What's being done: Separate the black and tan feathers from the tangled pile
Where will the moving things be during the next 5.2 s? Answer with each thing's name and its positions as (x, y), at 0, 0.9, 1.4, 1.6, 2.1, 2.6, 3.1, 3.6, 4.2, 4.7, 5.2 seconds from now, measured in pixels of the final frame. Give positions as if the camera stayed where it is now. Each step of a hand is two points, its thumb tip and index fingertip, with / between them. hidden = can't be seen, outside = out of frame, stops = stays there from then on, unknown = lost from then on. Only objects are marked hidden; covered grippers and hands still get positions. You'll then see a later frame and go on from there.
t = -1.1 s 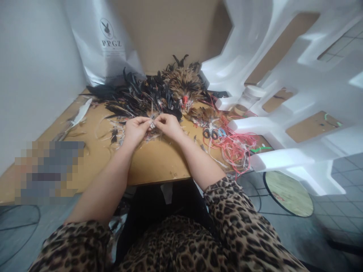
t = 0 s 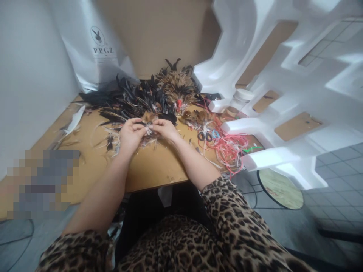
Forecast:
small tan feather tuft: (149, 120) (189, 116) hidden hidden hidden hidden hidden hidden hidden hidden hidden
left hand: (149, 129)/(142, 121) (125, 120)/(120, 116) (127, 121)/(126, 119) (132, 123)/(132, 120) (138, 124)/(139, 123) (142, 126)/(146, 132) (147, 134)/(148, 135) (148, 130)/(150, 132) (142, 127)/(144, 125) (148, 129)/(149, 126) (148, 131)/(150, 127)
right hand: (148, 126)/(152, 127) (183, 126)/(184, 126) (157, 126)/(156, 127) (152, 134)/(155, 133) (155, 125)/(152, 124) (153, 125)/(150, 124) (153, 124)/(150, 123) (147, 126)/(151, 127) (146, 124)/(150, 127) (146, 125)/(149, 129) (144, 127)/(148, 132)

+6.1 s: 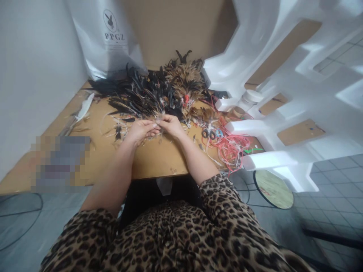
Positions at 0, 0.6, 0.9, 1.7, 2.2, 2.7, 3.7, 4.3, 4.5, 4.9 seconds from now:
bunch of tan and dark feathers with pale bases: (157, 118) (156, 115) (153, 114) (154, 114) (154, 113) (155, 114) (135, 112) (144, 116) stops
left hand: (158, 126)/(158, 126) (154, 123)/(154, 123) (154, 123)/(154, 121) (157, 122)/(157, 120) (155, 120)/(154, 119) (155, 122)/(154, 121) (143, 120)/(142, 120) (149, 126)/(152, 123) (151, 127)/(153, 124) (151, 126)/(150, 124)

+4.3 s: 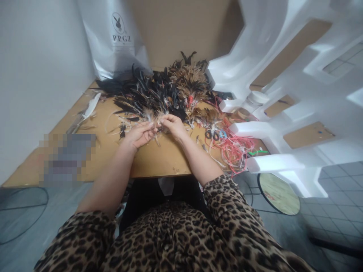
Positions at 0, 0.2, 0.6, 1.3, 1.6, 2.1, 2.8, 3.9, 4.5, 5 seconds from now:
bunch of tan and dark feathers with pale bases: (148, 116) (149, 116) (149, 117) (151, 117) (148, 116) (150, 117) (152, 117) (136, 109) (138, 111) (143, 114)
left hand: (153, 125)/(156, 123) (154, 126)/(157, 123) (155, 125)/(154, 124) (156, 127)/(155, 126) (152, 123)/(151, 124) (155, 123)/(154, 123) (158, 126)/(158, 126) (145, 117)/(144, 118) (146, 118)/(145, 119) (151, 123)/(152, 121)
right hand: (159, 120)/(161, 121) (158, 120)/(159, 121) (157, 121)/(158, 122) (156, 124)/(158, 123) (155, 125)/(157, 126) (157, 121)/(160, 123) (156, 121)/(160, 124) (161, 119)/(157, 120) (159, 114)/(157, 117) (153, 119)/(150, 119)

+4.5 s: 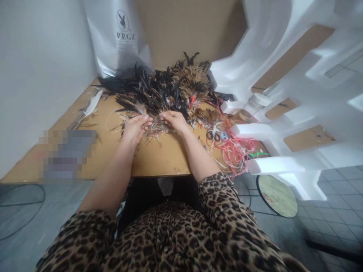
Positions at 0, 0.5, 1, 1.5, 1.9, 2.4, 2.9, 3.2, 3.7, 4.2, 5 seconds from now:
bunch of tan and dark feathers with pale bases: (140, 110) (145, 112) (147, 112) (151, 114) (151, 115) (151, 116) (139, 110) (141, 113) (145, 113) (147, 113) (150, 114)
left hand: (148, 117)/(147, 118) (153, 122)/(154, 120) (154, 121)/(153, 121) (156, 121)/(155, 121) (156, 124)/(156, 124) (155, 126)/(156, 125) (149, 118)/(148, 118) (151, 121)/(150, 121) (153, 121)/(152, 121) (154, 122)/(154, 121) (157, 124)/(157, 124)
right hand: (162, 114)/(159, 116) (156, 118)/(152, 118) (155, 117)/(155, 114) (156, 116)/(158, 118) (156, 120)/(157, 120) (156, 122)/(157, 122) (165, 123)/(162, 122) (164, 122)/(163, 124) (162, 115)/(161, 116) (156, 121)/(159, 122) (156, 120)/(158, 121)

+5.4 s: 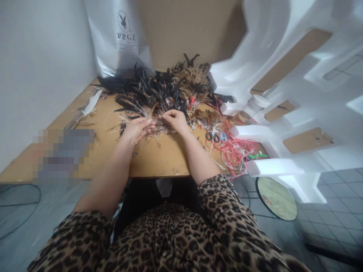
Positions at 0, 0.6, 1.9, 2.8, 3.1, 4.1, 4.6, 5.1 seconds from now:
bunch of tan and dark feathers with pale bases: (142, 113) (139, 110) (135, 106) (150, 113) (145, 111) (147, 113) (138, 109) (138, 109)
left hand: (152, 122)/(152, 122) (148, 119)/(149, 119) (147, 116)/(147, 117) (156, 122)/(155, 122) (153, 119)/(153, 119) (155, 122)/(155, 123) (147, 116)/(146, 118) (148, 116)/(148, 118)
right hand: (162, 116)/(163, 117) (162, 121)/(162, 122) (166, 107)/(167, 112) (156, 115)/(157, 119) (157, 115)/(159, 118) (156, 116)/(156, 116) (160, 129)/(159, 130) (159, 116)/(162, 120)

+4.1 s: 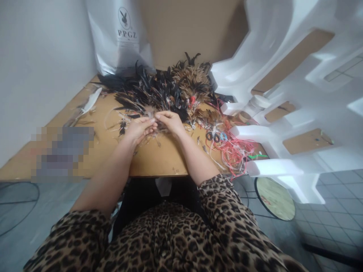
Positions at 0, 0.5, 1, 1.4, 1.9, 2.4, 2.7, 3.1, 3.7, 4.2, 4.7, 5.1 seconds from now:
bunch of tan and dark feathers with pale bases: (148, 112) (138, 108) (138, 108) (148, 113) (148, 114) (142, 110) (140, 110) (135, 106) (137, 107) (137, 107) (138, 108) (147, 113)
left hand: (155, 121)/(155, 122) (147, 115)/(147, 116) (148, 115)/(148, 117) (156, 121)/(156, 122) (156, 123)/(156, 124) (150, 118)/(149, 120) (148, 117)/(148, 120) (143, 112)/(142, 117) (145, 114)/(145, 117) (146, 114)/(145, 117) (147, 114)/(146, 117) (155, 122)/(157, 121)
right hand: (156, 115)/(156, 115) (160, 128)/(160, 129) (160, 115)/(163, 119) (160, 113)/(163, 116) (159, 115)/(160, 116) (165, 127)/(163, 127) (160, 124)/(161, 126) (162, 119)/(165, 119) (165, 125)/(165, 126) (168, 136)/(167, 136) (161, 120)/(164, 122) (158, 116)/(159, 119)

